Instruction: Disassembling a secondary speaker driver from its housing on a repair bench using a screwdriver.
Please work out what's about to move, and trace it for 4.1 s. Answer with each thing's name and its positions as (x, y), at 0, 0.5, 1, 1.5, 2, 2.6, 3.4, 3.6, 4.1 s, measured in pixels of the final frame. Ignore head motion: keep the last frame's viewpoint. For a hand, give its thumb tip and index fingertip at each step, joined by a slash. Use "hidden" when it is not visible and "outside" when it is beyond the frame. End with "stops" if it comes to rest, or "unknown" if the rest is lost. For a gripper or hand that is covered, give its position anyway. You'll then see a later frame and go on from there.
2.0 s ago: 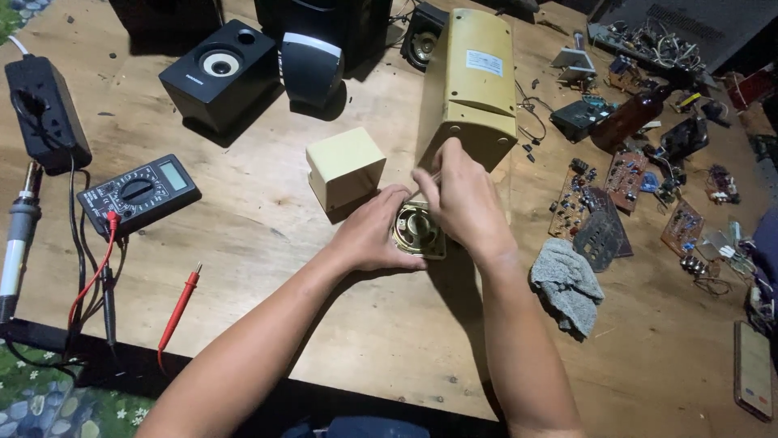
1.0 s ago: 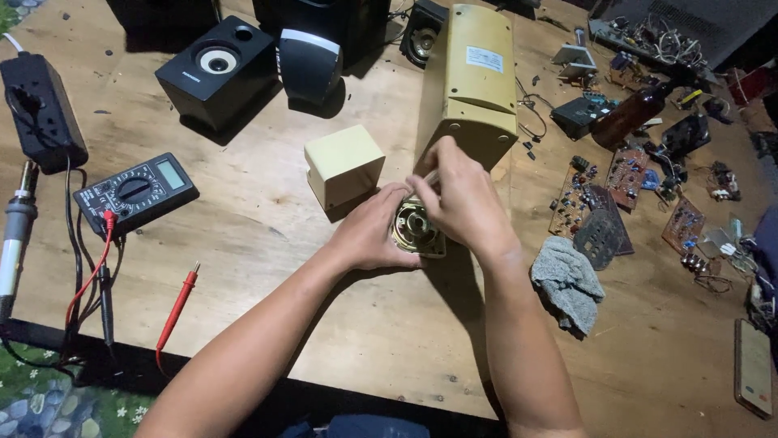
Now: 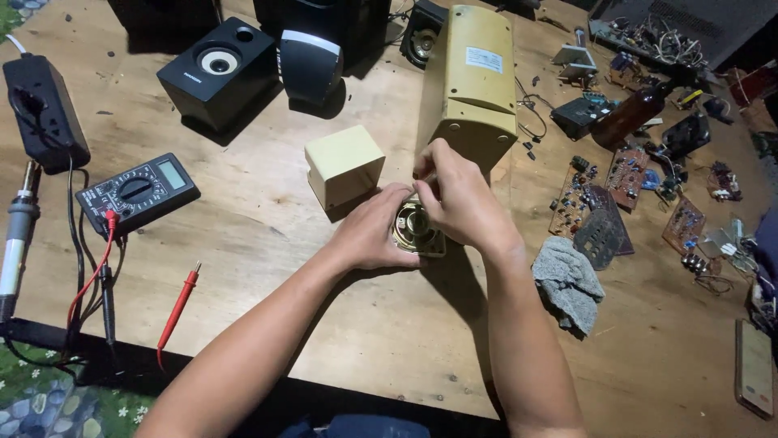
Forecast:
small speaker driver in beige frame: (417, 226) (417, 227) (417, 228) (417, 228) (418, 227) (417, 227) (408, 241) stops
clear-handled screwdriver: (428, 181) (431, 179) (431, 180) (430, 183) (433, 181) (428, 184) (418, 187) (416, 187) (411, 188)
left hand: (422, 267)/(415, 197) (422, 270)/(413, 200) (424, 270)/(414, 199) (424, 269)/(414, 200) (422, 269)/(414, 199) (424, 266)/(415, 199) (416, 264)/(394, 164) stops
right hand: (416, 185)/(422, 171) (417, 180)/(431, 170) (420, 181)/(428, 172) (421, 185)/(424, 175) (421, 182)/(431, 170) (423, 192)/(423, 182) (396, 207)/(400, 207) (392, 206)/(397, 210) (402, 195)/(409, 198)

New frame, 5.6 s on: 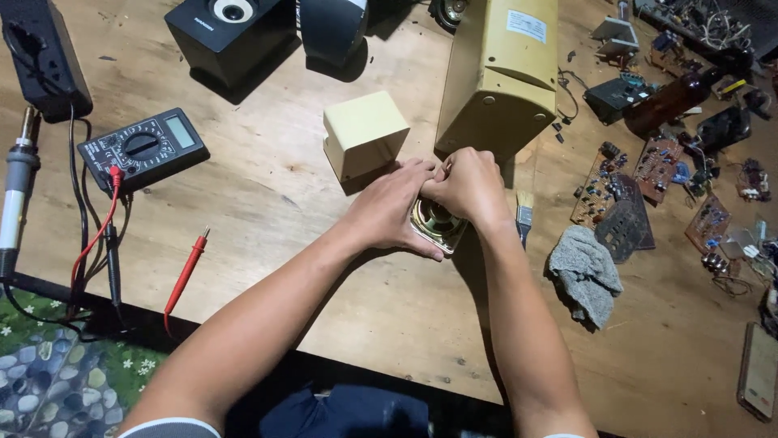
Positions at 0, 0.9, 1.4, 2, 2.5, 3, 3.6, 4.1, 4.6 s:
small speaker driver in beige frame: (436, 220) (441, 212) (436, 200) (436, 199) (436, 199) (435, 198) (435, 197) (434, 198) (428, 205)
clear-handled screwdriver: (444, 168) (469, 147) (463, 153) (454, 149) (454, 151) (452, 156) (455, 152) (449, 146) (435, 155)
left hand: (443, 265)/(435, 175) (438, 265)/(434, 183) (444, 246)/(422, 175) (443, 244)/(420, 172) (444, 243)/(419, 172) (443, 242)/(419, 171) (439, 238)/(418, 171) stops
right hand: (428, 185)/(433, 186) (464, 151)/(452, 146) (462, 133)/(459, 140) (459, 125)/(451, 133) (456, 127)/(449, 135) (448, 138)/(465, 142) (444, 151)/(458, 137) (436, 155)/(447, 135) (425, 166)/(428, 164)

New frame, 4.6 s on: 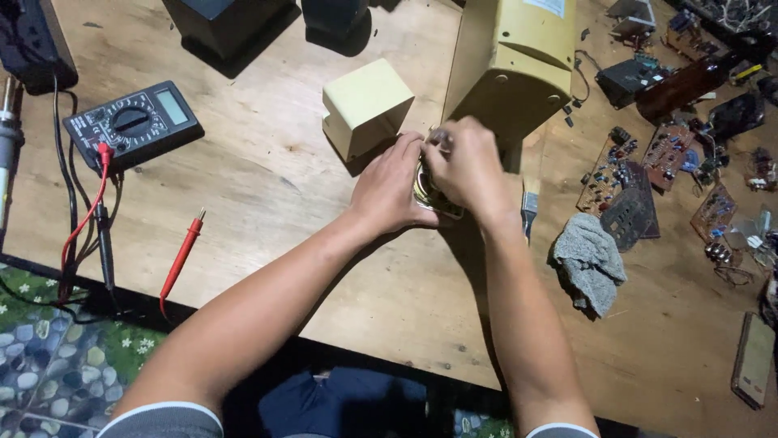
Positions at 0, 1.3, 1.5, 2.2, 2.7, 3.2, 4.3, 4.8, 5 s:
small speaker driver in beige frame: (432, 191) (436, 202) (437, 203) (440, 182) (431, 178) (431, 183) (429, 176) stops
clear-handled screwdriver: (440, 139) (431, 144) (432, 144) (489, 111) (457, 159) (497, 137) (484, 162) (481, 160) (474, 160)
left hand: (437, 224)/(423, 153) (433, 232)/(423, 158) (438, 232)/(421, 161) (454, 218)/(418, 156) (455, 221)/(424, 136) (448, 215)/(426, 144) (448, 202)/(426, 138) stops
right hand: (430, 150)/(433, 148) (418, 158)/(439, 143) (420, 160)/(441, 147) (472, 125)/(464, 123) (454, 172)/(442, 158) (501, 126)/(491, 118) (490, 145)/(493, 137) (486, 144)/(490, 138) (481, 140)/(479, 139)

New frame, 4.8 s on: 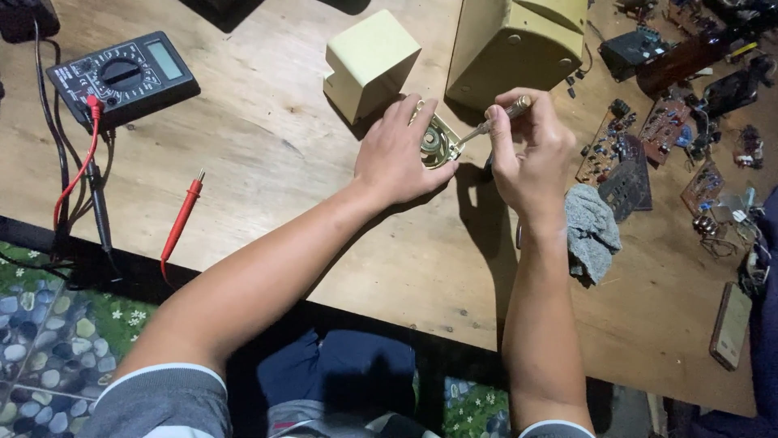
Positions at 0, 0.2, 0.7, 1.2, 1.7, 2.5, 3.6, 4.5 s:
clear-handled screwdriver: (491, 123) (485, 123) (470, 135) (483, 134) (482, 133) (481, 127) (478, 131) (493, 122)
right hand: (498, 106)/(501, 100) (493, 102)/(491, 101) (537, 73)/(507, 111) (571, 75)/(533, 110) (557, 89)/(522, 110) (490, 99)/(505, 105) (485, 121)/(493, 114) (482, 127)/(500, 108)

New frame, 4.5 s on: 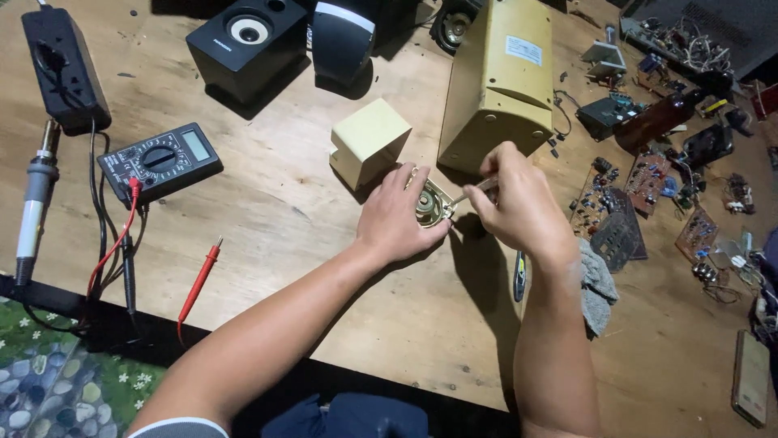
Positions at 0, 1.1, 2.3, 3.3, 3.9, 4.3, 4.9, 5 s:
right hand: (472, 192)/(486, 175) (471, 181)/(489, 169) (476, 188)/(483, 176) (475, 184)/(482, 175) (482, 176)/(494, 174) (481, 182)/(490, 175) (474, 186)/(480, 167) (477, 180)/(492, 171)

